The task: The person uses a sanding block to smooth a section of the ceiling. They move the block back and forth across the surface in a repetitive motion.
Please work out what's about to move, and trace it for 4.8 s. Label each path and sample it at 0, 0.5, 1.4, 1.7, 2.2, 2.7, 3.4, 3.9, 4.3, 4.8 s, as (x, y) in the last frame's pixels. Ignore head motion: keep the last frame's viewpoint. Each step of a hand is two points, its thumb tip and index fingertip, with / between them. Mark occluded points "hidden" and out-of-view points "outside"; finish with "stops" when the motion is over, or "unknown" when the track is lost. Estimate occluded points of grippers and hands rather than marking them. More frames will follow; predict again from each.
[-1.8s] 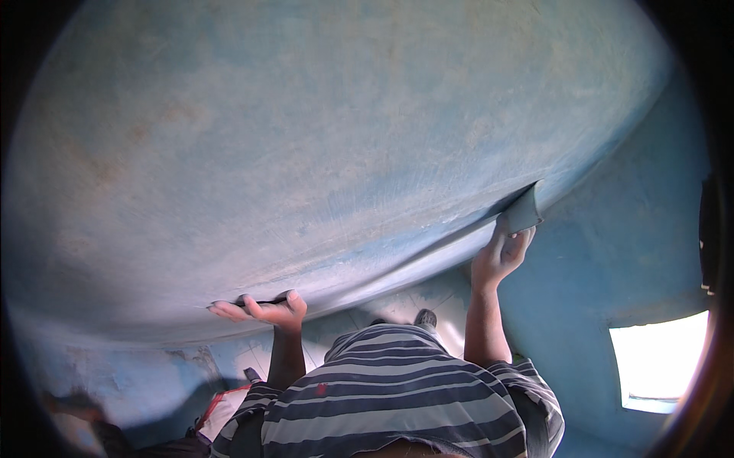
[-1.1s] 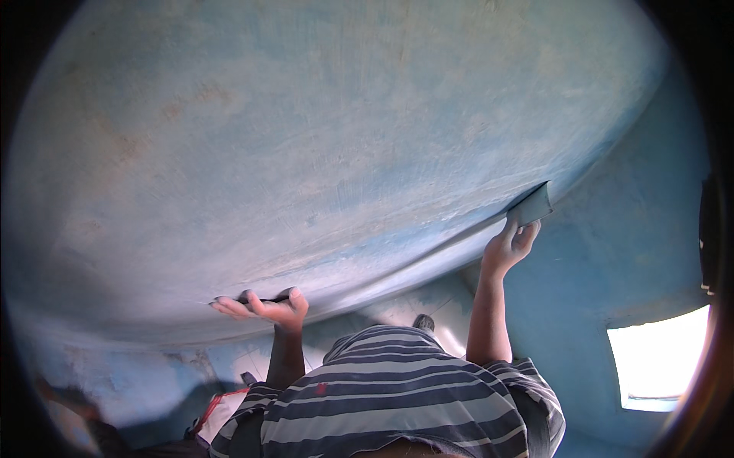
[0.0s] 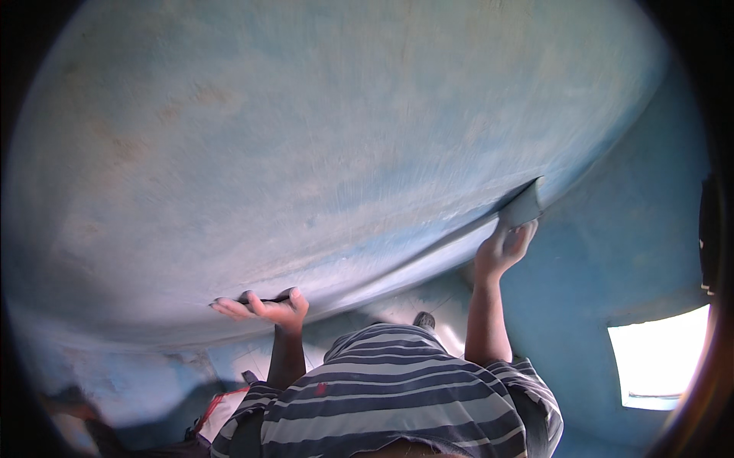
folded gray sandpaper: (522, 205) (530, 206) (518, 213) (513, 216) (516, 214) (526, 211) (522, 214) (527, 209) (507, 219) (494, 220)
right hand: (509, 216)/(513, 211) (511, 216)/(515, 209) (502, 223)/(504, 221) (497, 226)/(500, 226) (498, 225)/(504, 216) (505, 221)/(509, 216) (505, 225)/(510, 217) (510, 220)/(515, 213) (494, 228)/(504, 214) (485, 226)/(492, 215)

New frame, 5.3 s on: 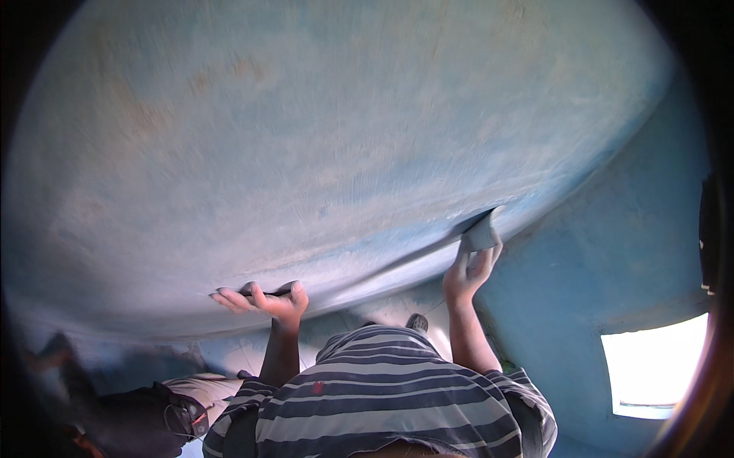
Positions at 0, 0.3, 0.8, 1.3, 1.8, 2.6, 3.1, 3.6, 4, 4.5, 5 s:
folded gray sandpaper: (481, 232) (505, 220) (507, 221) (520, 217) (564, 186) (553, 194) (541, 197) (547, 194) (560, 188) (556, 184) (544, 192)
left hand: (296, 285)/(249, 281) (295, 284)/(249, 280) (295, 283)/(250, 278) (288, 285)/(243, 282) (305, 276)/(242, 281) (313, 289)/(228, 300) (318, 284)/(238, 296) (325, 282)/(246, 291) (298, 286)/(230, 290) (253, 275)/(185, 276) (301, 270)/(249, 252)
right hand: (472, 238)/(482, 224) (487, 229)/(494, 219) (489, 228)/(497, 218) (514, 222)/(522, 213) (541, 201)/(553, 188) (526, 210)/(538, 198) (526, 211)/(535, 200) (524, 207)/(536, 196) (537, 201)/(545, 191) (539, 195)/(549, 182) (533, 198)/(540, 187)

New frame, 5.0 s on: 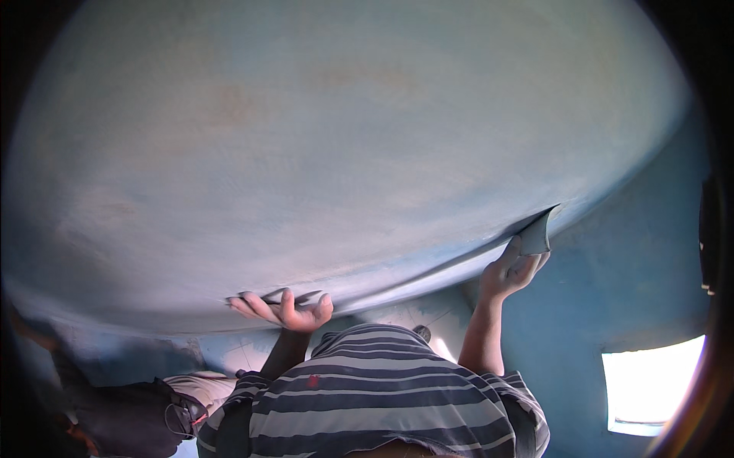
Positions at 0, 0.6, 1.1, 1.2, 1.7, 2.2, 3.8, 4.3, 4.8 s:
folded gray sandpaper: (536, 234) (554, 231) (538, 240) (553, 236) (532, 238) (533, 224) (488, 233) (516, 230) (531, 224)
left hand: (324, 298)/(282, 287) (331, 308)/(300, 295) (332, 310)/(305, 298) (332, 309)/(306, 298) (332, 302)/(300, 290) (295, 286)/(254, 283) (312, 290)/(254, 299) (261, 305)/(218, 314) (267, 305)/(220, 311)
right hand: (526, 238)/(532, 229) (535, 238)/(536, 238) (525, 247)/(532, 239) (529, 245)/(536, 236) (518, 246)/(525, 238) (519, 233)/(523, 223) (479, 247)/(486, 239) (497, 242)/(500, 243) (511, 236)/(520, 229)

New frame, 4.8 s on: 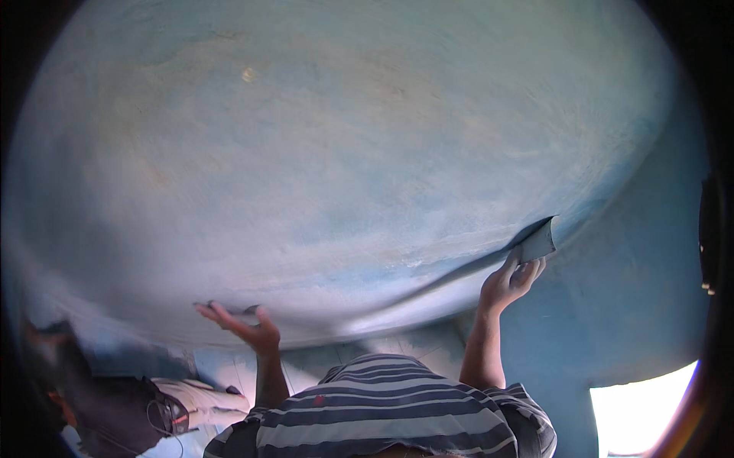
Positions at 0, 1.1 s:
folded gray sandpaper: (537, 242) (527, 229)
right hand: (517, 255)/(525, 247) (511, 241)/(516, 232)

